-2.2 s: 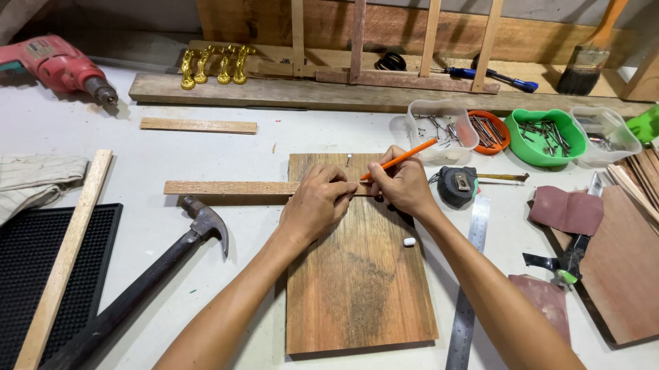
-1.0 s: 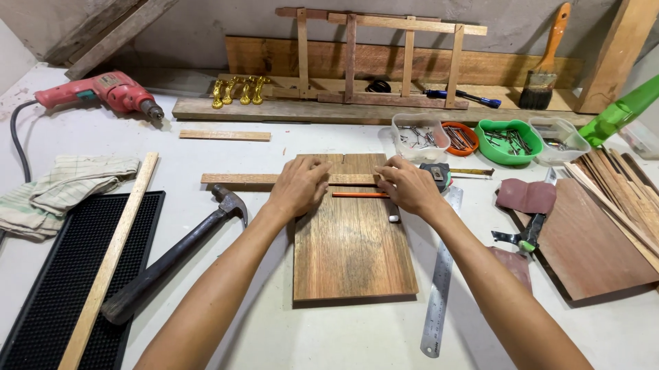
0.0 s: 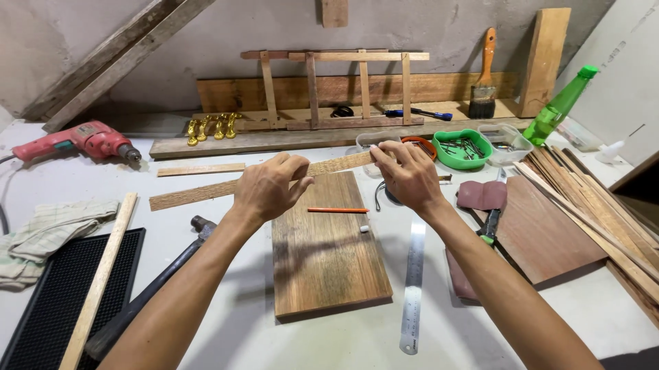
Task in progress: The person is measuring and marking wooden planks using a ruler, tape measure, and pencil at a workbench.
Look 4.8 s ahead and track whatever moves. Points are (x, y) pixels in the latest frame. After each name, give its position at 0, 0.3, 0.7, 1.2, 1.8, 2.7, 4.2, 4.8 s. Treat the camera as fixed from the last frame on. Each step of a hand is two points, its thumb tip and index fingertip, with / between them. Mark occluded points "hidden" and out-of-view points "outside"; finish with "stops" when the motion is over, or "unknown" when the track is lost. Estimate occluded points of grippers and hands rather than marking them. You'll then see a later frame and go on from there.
tan wooden strip: (266, 182) (169, 209) (9, 275) (82, 296) (96, 290) (92, 290) hidden hidden
left hand: (312, 182)/(301, 172) (223, 199)/(212, 186) (58, 249)/(49, 234) (88, 270)/(78, 275) (106, 261)/(89, 272) (114, 272)/(91, 272) (478, 251)/(483, 237) (587, 286)/(597, 265)
right hand: (378, 163)/(374, 148) (288, 163)/(278, 150) (139, 201)/(118, 178) (106, 263)/(110, 218) (121, 266)/(114, 233) (118, 270)/(107, 231) (542, 294)/(542, 260) (642, 316)/(646, 282)

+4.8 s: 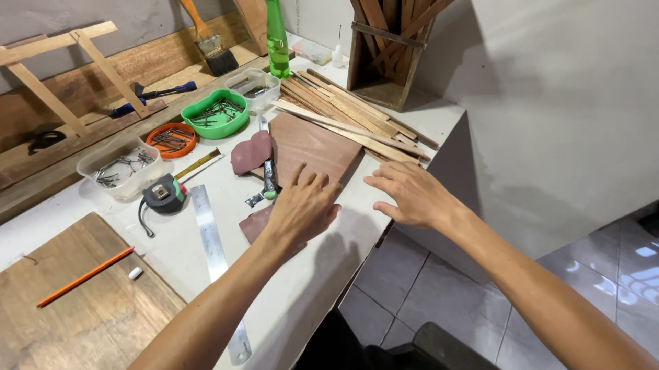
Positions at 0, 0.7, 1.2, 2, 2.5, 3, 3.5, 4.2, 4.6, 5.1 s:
pale pinkish wooden strip: (350, 127) (350, 127) (359, 125) (370, 103) (277, 151) (140, 230) (52, 311) (44, 343) outside (119, 369)
left hand: (337, 208)/(335, 187) (356, 126)/(355, 113) (349, 105)/(348, 105) (365, 88)/(366, 85) (284, 153)/(272, 152) (128, 254)/(113, 256) outside outside outside outside/(19, 355)
right hand: (376, 208)/(368, 180) (394, 125)/(389, 107) (379, 117)/(379, 108) (411, 96)/(409, 95) (326, 141)/(326, 136) (181, 217)/(174, 205) (43, 311)/outside outside outside (67, 368)/(37, 344)

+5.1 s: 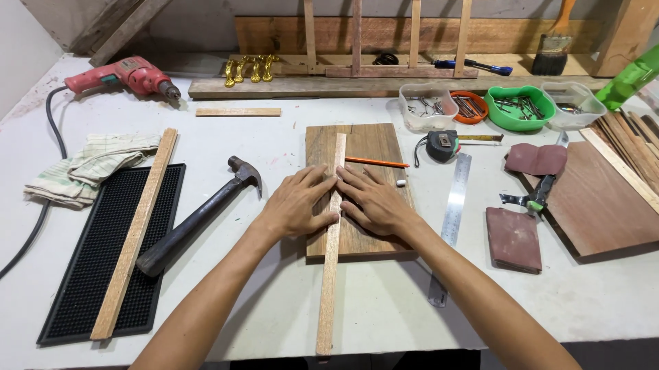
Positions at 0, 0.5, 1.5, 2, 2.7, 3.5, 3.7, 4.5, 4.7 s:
pale pinkish wooden strip: (334, 228) (357, 230) (361, 233) (322, 226) (308, 145) (314, 151) (318, 149) (306, 144) (306, 144)
steel ruler: (451, 224) (451, 224) (451, 224) (451, 224) (451, 224) (451, 224) (451, 224) (437, 220) (437, 221)
left hand: (338, 219)/(332, 178) (359, 216)/(347, 173) (361, 215)/(350, 172) (325, 220)/(313, 199) (303, 139)/(310, 138) (317, 157)/(316, 145) (338, 168)/(338, 155) (455, 197)/(443, 201) (454, 197)/(442, 202)
right hand: (342, 205)/(338, 179) (355, 193)/(354, 164) (357, 188)/(355, 159) (338, 191)/(335, 181) (345, 142)/(346, 134) (361, 153)/(365, 144) (392, 162)/(394, 150) (455, 237)/(459, 218) (453, 236)/(459, 219)

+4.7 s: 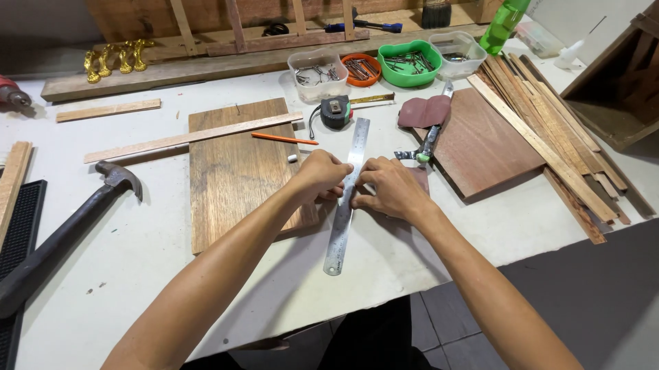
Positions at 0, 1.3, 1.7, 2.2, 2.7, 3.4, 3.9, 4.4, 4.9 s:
steel ruler: (347, 193) (212, 206) (107, 189) (5, 207) (190, 127) (234, 112) (237, 121) stops
left hand: (351, 166)/(345, 174) (228, 185)/(232, 191) (103, 192)/(111, 195) (78, 187)/(54, 160) (251, 137)/(244, 113) (263, 119)/(260, 104) (257, 120)/(254, 114) (260, 119)/(256, 113) (263, 122)/(257, 116)
right hand: (354, 206)/(359, 188) (270, 165)/(249, 145) (154, 181)/(137, 154) (85, 180)/(66, 153) (252, 137)/(254, 111) (305, 108)/(299, 98) (309, 120)/(299, 103) stops

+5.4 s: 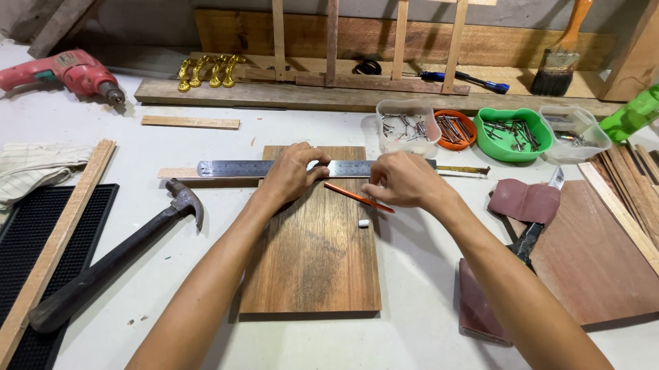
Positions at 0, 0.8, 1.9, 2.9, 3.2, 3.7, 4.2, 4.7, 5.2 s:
orange pencil: (358, 197) (377, 154) (362, 170) (343, 180) (327, 197) (330, 206) (335, 202) (394, 175) (350, 181)
pale pinkish wooden strip: (183, 173) (183, 173) (183, 173) (183, 173) (183, 173) (183, 173) (183, 173) (183, 173) (268, 165)
steel ruler: (309, 169) (300, 170) (288, 166) (286, 166) (271, 160) (288, 181) (294, 251) (302, 249) (317, 251)
left hand: (329, 173)/(327, 166) (326, 169)/(327, 165) (325, 164)/(325, 160) (322, 167)/(325, 161) (309, 157)/(311, 151) (326, 174)/(328, 164) (304, 202)/(304, 169) (307, 197)/(292, 144) (312, 203)/(294, 150)
right hand: (368, 190)/(381, 185) (348, 173)/(346, 170) (333, 176)/(336, 172) (341, 193)/(357, 187) (343, 206)/(356, 196) (365, 207)/(373, 191) (348, 204)/(345, 191) (381, 169)/(376, 159) (336, 169)/(339, 160)

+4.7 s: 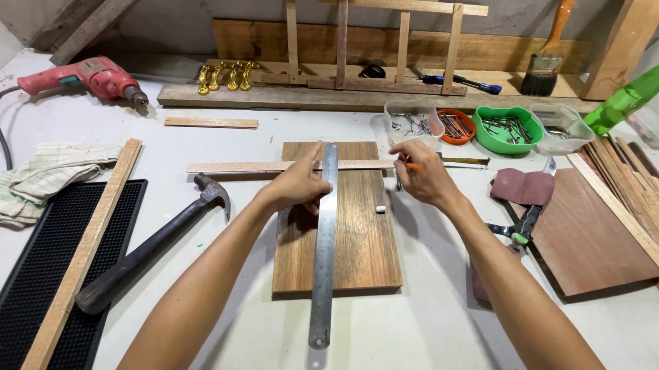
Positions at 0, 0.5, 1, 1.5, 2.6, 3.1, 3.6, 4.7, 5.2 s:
orange pencil: (412, 165) (367, 174) (368, 174) (383, 143) (371, 140) (371, 141) (373, 138) (406, 192) (404, 236)
steel ruler: (325, 236) (339, 239) (340, 239) (341, 240) (343, 226) (346, 228) (348, 228) (352, 268) (357, 289)
left hand: (331, 188)/(314, 141) (335, 193)/(314, 147) (340, 179)/(325, 147) (340, 181)/(327, 151) (343, 180)/(329, 149) (344, 179)/(329, 149) (346, 180)/(332, 151) (350, 200)/(333, 159) (364, 225)/(357, 172)
right hand: (398, 161)/(393, 153) (353, 164)/(355, 156) (352, 166)/(354, 159) (379, 128)/(361, 147) (352, 153)/(358, 154) (351, 156)/(357, 156) (353, 148)/(359, 150) (396, 211)/(405, 209) (416, 247)/(432, 243)

